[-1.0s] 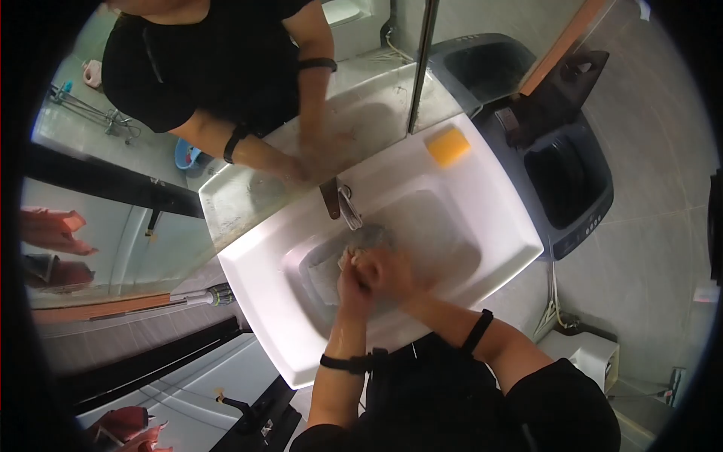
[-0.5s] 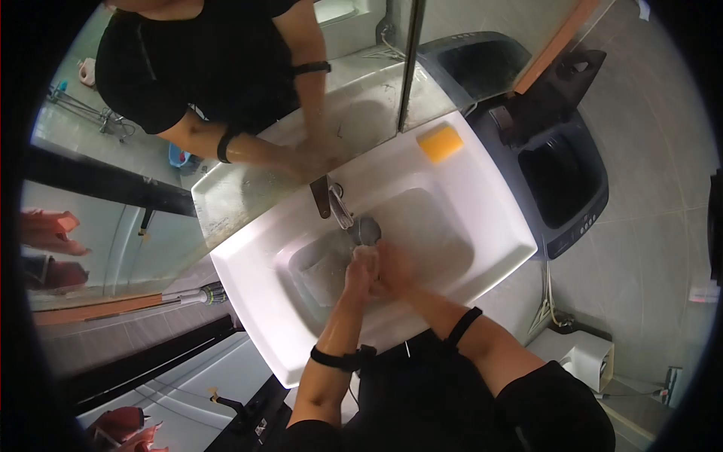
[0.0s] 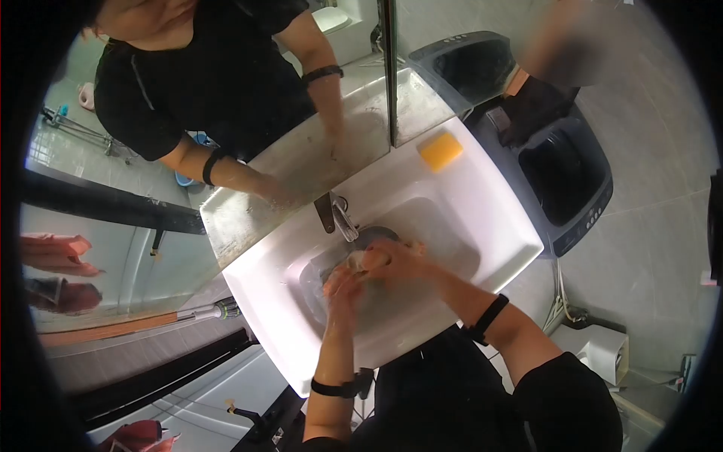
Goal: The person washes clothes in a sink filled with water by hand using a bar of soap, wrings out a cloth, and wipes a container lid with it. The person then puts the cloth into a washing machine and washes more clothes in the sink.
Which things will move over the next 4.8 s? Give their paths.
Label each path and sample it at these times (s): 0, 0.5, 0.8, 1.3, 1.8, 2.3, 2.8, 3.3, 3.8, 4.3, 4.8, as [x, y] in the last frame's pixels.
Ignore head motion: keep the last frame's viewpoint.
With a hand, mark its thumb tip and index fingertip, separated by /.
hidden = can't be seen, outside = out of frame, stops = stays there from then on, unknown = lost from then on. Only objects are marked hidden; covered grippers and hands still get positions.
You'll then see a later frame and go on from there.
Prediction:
orange cloth: [367, 264] [374, 268] [370, 278] [355, 272] [353, 262] [361, 273] [379, 270] [327, 285] stops
left hand: [345, 276]/[348, 268] [354, 262]/[362, 254] [348, 270]/[361, 258] [328, 274]/[336, 258] [359, 256]/[367, 246] [365, 279]/[351, 264] [363, 277]/[355, 262] [369, 221]/[378, 221] [378, 219]/[379, 225] [361, 253]/[342, 251] [366, 218]/[374, 216]
right hand: [373, 274]/[370, 251] [354, 269]/[362, 262] [361, 250]/[362, 254] [377, 280]/[378, 270] [341, 269]/[344, 267] [370, 257]/[370, 240] [364, 274]/[360, 262] [354, 223]/[338, 217] [374, 226]/[371, 229] [320, 250]/[321, 261] [360, 225]/[355, 208]

